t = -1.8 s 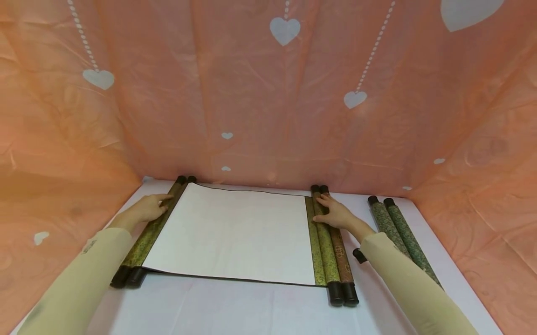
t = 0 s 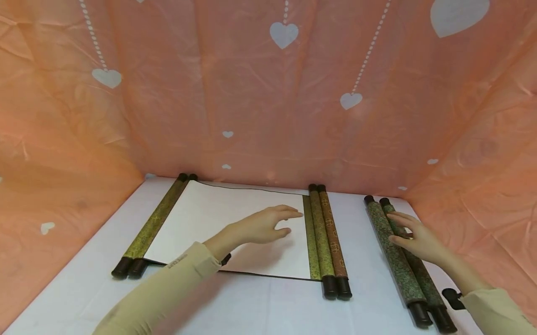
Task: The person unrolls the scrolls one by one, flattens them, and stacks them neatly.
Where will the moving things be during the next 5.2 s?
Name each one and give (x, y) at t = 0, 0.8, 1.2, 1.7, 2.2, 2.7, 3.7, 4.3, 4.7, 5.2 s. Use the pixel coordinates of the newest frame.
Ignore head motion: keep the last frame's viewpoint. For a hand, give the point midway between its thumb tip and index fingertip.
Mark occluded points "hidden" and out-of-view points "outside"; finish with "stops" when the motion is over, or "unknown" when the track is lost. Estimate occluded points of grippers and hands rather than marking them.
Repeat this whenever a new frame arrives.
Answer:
green patterned scroll: (403, 255) (402, 253) (396, 251) (393, 254) (389, 245) (373, 226) (263, 230) (266, 233) (269, 235) (271, 235)
left hand: (294, 223) (373, 246) (383, 253) (385, 250) (382, 237) (360, 212) (267, 193) (260, 193) (260, 197) (262, 199)
right hand: (384, 227) (399, 238) (395, 243) (393, 245) (392, 233) (376, 209) (277, 214) (281, 214) (285, 213) (287, 210)

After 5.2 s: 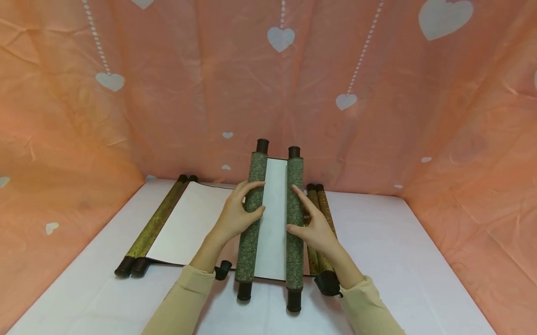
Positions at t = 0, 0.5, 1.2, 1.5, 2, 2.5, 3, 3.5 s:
left hand: (262, 196) (251, 194) (247, 191) (239, 189) (242, 190) (234, 188) (230, 191) (225, 191)
right hand: (287, 205) (302, 204) (303, 200) (314, 198) (314, 196) (323, 195) (331, 195) (335, 198)

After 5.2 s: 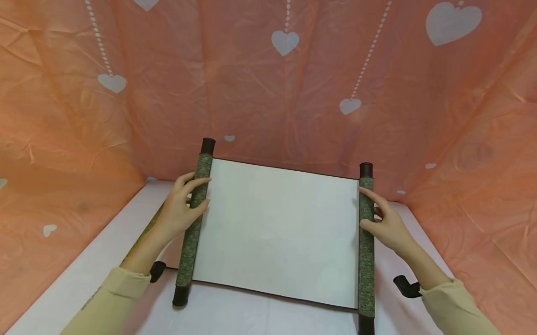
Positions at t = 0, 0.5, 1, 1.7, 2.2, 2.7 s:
left hand: (206, 191) (206, 189) (197, 187) (197, 190) (190, 187) (182, 184)
right hand: (358, 204) (354, 201) (366, 200) (364, 203) (372, 202) (376, 200)

